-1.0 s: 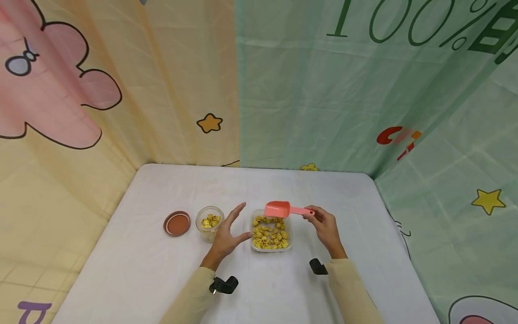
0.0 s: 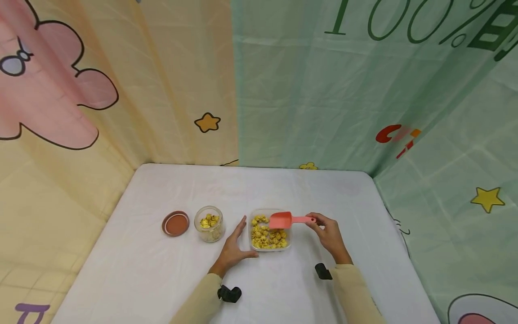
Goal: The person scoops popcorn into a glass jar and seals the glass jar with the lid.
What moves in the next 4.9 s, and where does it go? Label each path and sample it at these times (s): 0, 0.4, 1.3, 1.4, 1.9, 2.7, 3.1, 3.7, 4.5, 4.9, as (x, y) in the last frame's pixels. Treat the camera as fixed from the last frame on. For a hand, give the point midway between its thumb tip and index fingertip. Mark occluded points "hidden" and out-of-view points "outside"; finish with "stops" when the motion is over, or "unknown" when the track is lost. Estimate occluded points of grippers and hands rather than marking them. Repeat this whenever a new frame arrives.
pink plastic scoop: (288, 221) (288, 222) (284, 225) (284, 225) (284, 225) (279, 226) (276, 227) stops
right hand: (305, 221) (303, 223) (295, 224) (295, 224) (290, 224) (290, 226) stops

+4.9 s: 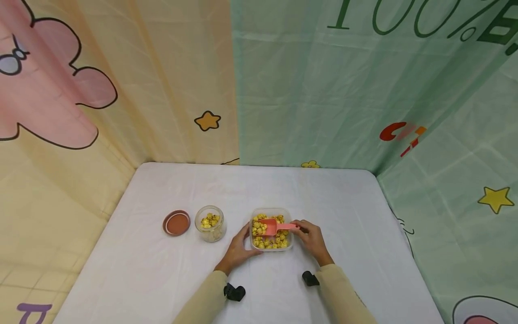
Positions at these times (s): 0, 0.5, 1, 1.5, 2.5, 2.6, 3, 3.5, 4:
pink plastic scoop: (275, 227) (276, 227) (279, 225) (279, 224) (279, 220) (279, 219) (278, 217) (276, 212) (269, 207)
right hand: (289, 227) (291, 229) (294, 229) (296, 227) (296, 223) (297, 223) (296, 219) (294, 214) (287, 209)

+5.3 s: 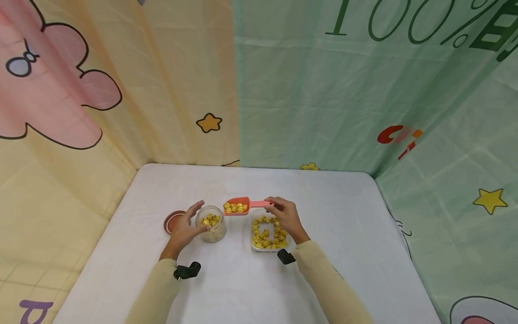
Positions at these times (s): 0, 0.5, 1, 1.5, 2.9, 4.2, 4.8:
pink plastic scoop: (244, 205) (237, 208) (232, 209) (230, 207) (232, 210) (261, 205) (270, 205)
left hand: (204, 215) (206, 220) (206, 221) (206, 221) (206, 220) (216, 208) (235, 211)
right hand: (262, 205) (254, 205) (246, 206) (242, 204) (247, 206) (278, 206) (288, 206)

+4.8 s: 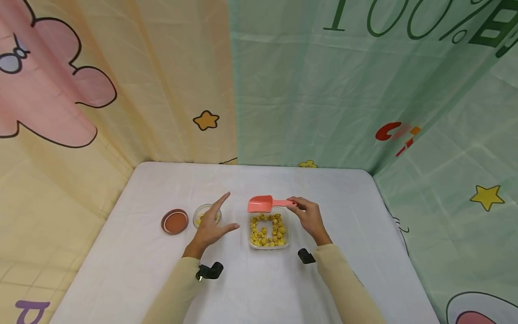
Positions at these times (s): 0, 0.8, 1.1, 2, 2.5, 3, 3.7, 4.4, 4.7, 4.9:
pink plastic scoop: (268, 203) (279, 211) (281, 214) (285, 223) (285, 226) (283, 227) (280, 229) (278, 231) stops
left hand: (232, 209) (246, 219) (247, 224) (252, 235) stops
right hand: (285, 204) (296, 210) (298, 213) (299, 220) (295, 223) (293, 226) (291, 226) (290, 231) stops

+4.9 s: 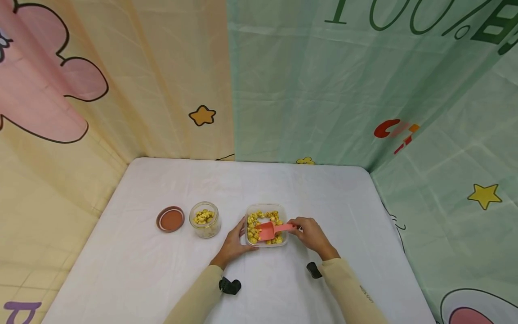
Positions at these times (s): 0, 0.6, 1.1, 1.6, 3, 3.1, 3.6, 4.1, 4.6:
pink plastic scoop: (273, 230) (271, 230) (271, 230) (273, 229) (277, 223) (277, 223) (277, 220) (277, 213) (275, 208)
left hand: (250, 233) (250, 233) (250, 233) (250, 232) (250, 233) (250, 233) (247, 233) (244, 223) (241, 210)
right hand: (285, 230) (282, 230) (283, 230) (287, 229) (292, 227) (293, 226) (293, 223) (294, 217) (292, 211)

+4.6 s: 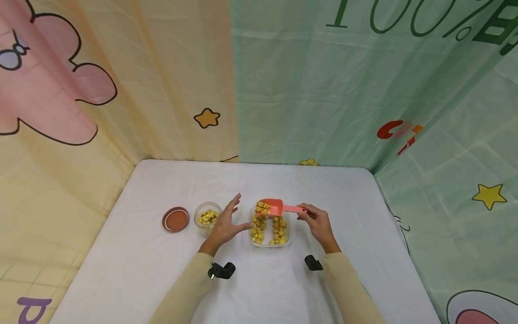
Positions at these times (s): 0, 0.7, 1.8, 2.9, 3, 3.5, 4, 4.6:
pink plastic scoop: (278, 208) (267, 201) (238, 201) (229, 206) (228, 206) (229, 204) (229, 204) (233, 206)
left hand: (245, 210) (224, 195) (203, 208) (206, 216) (206, 217) unknown
right hand: (295, 211) (284, 203) (256, 202) (243, 205) (242, 204) (238, 202) (239, 202) (248, 205)

